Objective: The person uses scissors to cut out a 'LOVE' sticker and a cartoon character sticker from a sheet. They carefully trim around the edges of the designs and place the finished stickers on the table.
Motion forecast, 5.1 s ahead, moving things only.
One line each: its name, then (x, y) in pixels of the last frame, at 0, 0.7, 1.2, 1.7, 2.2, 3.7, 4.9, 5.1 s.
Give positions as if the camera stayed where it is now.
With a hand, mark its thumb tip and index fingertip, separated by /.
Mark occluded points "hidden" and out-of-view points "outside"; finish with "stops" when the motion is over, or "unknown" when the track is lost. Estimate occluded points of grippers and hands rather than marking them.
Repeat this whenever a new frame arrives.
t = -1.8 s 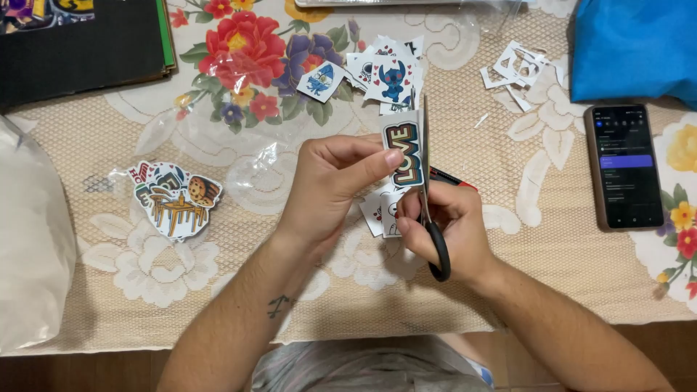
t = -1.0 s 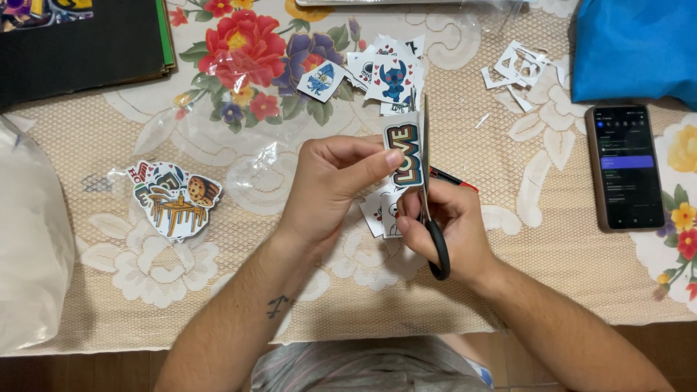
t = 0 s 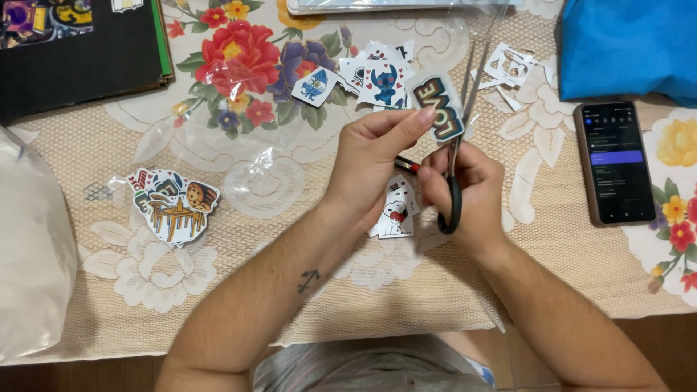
LOVE sticker: (438, 108) (424, 91) (340, 122) (304, 129) (311, 133) (313, 134) (321, 140) (331, 148)
black-handled scissors: (456, 142) (515, 128) (407, 132) (428, 100) (459, 140) (424, 115) (494, 78) (401, 175)
left hand: (439, 113)/(435, 112) (423, 93)/(420, 88) (340, 122)/(336, 122) (303, 129)/(301, 134) (311, 133)/(310, 135) (311, 135)/(311, 137) (318, 143)/(319, 142) (328, 145)/(327, 150)
right hand: (418, 168)/(431, 178) (501, 121)/(500, 85) (409, 151)/(409, 133) (444, 129)/(429, 110) (463, 169)/(458, 146) (415, 151)/(415, 131) (463, 105)/(478, 95) (370, 202)/(386, 185)

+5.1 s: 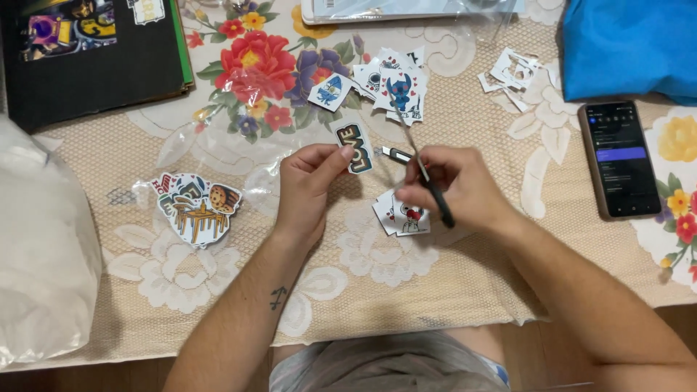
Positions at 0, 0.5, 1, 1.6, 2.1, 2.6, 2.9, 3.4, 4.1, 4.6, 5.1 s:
LOVE sticker: (353, 148) (366, 154) (372, 160) (378, 168) (378, 169) (379, 173) (378, 175) (377, 181) (381, 186) stops
black-handled scissors: (423, 172) (396, 197) (397, 196) (400, 196) (402, 197) (402, 200) (401, 203) stops
left hand: (351, 146)/(349, 150) (361, 156)/(362, 159) (369, 159)/(371, 163) (378, 168)/(377, 170) (377, 170)/(376, 172) (376, 173)/(375, 174) (374, 176)/(372, 174) (373, 184)/(371, 177) (374, 190)/(374, 182) (374, 192)/(374, 184) (378, 190)/(377, 171)
right hand: (393, 199)/(407, 182) (372, 222)/(386, 217) (374, 222)/(387, 221) (376, 217)/(388, 214) (381, 220)/(394, 218) (381, 225)/(396, 225) (384, 230)/(397, 230) (384, 238)/(400, 237) (388, 239)/(401, 237) stops

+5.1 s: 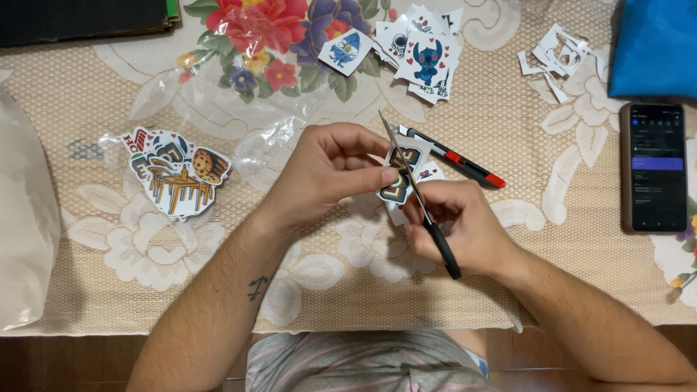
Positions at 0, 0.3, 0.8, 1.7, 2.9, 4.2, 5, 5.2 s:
black-handled scissors: (418, 199) (416, 201) (418, 201) (427, 203) (420, 204) (432, 192) (427, 195) (425, 194)
left hand: (394, 178)/(395, 155) (394, 168)/(394, 157) (393, 165)/(393, 154) (399, 169)/(396, 164) (403, 160)/(399, 157) (405, 177)/(404, 169) (394, 162)/(392, 158) (390, 158)/(388, 157)
right hand: (398, 232)/(414, 228) (398, 233)/(412, 230) (401, 233)/(414, 230) (405, 227)/(417, 225) (399, 235)/(412, 234) (405, 218)/(418, 221) stops

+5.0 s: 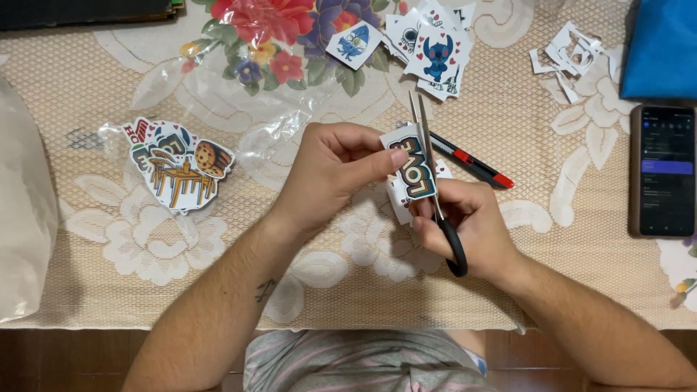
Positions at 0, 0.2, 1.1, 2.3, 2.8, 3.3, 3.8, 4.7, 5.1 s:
LOVE sticker: (413, 166) (411, 165) (407, 163) (417, 182) (416, 185) (425, 178) (418, 172) (404, 159) (407, 154)
left hand: (403, 160)/(401, 156) (399, 156)/(396, 154) (400, 151)/(396, 153) (410, 160)/(408, 161) (413, 163)/(410, 163) (431, 179)/(428, 171) (420, 172)/(418, 164) (406, 152)/(405, 149) (411, 156)/(412, 154)
right hand: (409, 219)/(424, 222) (407, 219)/(421, 222) (399, 218)/(415, 221) (405, 215)/(414, 212) (408, 215)/(415, 212) (415, 211)/(424, 206) (413, 210)/(428, 211) (411, 211)/(425, 214) (407, 205)/(422, 209)

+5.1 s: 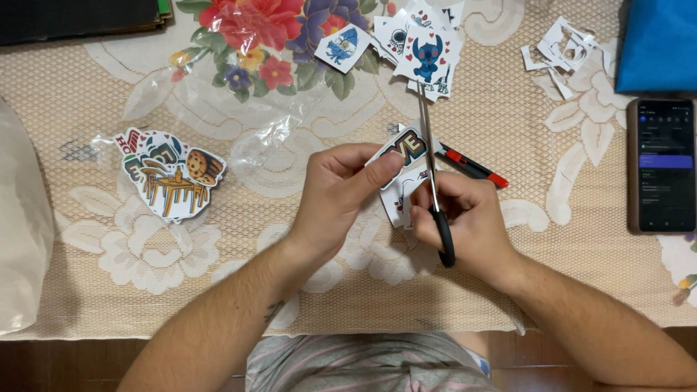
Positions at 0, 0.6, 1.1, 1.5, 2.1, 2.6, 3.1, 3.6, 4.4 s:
LOVE sticker: (396, 157) (401, 163) (396, 157) (391, 151) (391, 151) (397, 158) (395, 156) (386, 151) (375, 156)
black-handled scissors: (432, 185) (435, 188) (435, 189) (432, 189) (432, 188) (436, 187) (434, 185) (430, 187) (419, 199)
left hand: (400, 159)/(402, 156) (411, 169)/(410, 165) (406, 160)/(403, 156) (402, 154)/(397, 150) (398, 150)/(391, 148) (408, 162)/(401, 155) (408, 159)/(400, 152) (392, 146)/(385, 142) (401, 160)/(397, 156)
right hand: (399, 208)/(414, 211) (403, 208)/(419, 209) (402, 210)/(420, 213) (403, 214)/(419, 215) (399, 215)/(416, 216) (401, 212)/(416, 213) (399, 209)/(416, 212) (400, 215)/(415, 217) (385, 222)/(401, 225)

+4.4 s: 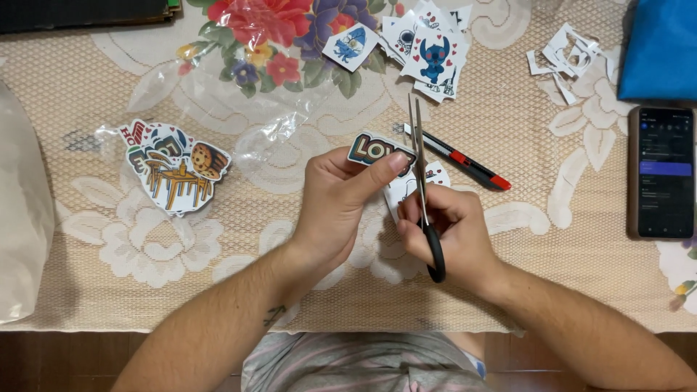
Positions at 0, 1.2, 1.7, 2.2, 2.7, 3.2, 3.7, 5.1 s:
LOVE sticker: (381, 155) (384, 145) (383, 141) (383, 142) (382, 142) (393, 155) (394, 156) (406, 173)
left hand: (407, 159)/(402, 155) (404, 151)/(395, 159) (396, 151)/(386, 160) (394, 152)/(384, 155) (392, 150)/(385, 151) (397, 143)/(394, 146) (394, 147)/(391, 151) (408, 164)/(406, 163)
right hand: (388, 221)/(404, 224) (393, 220)/(411, 226) (395, 228)/(411, 231) (396, 230)/(411, 233) (397, 229)/(412, 232) stops

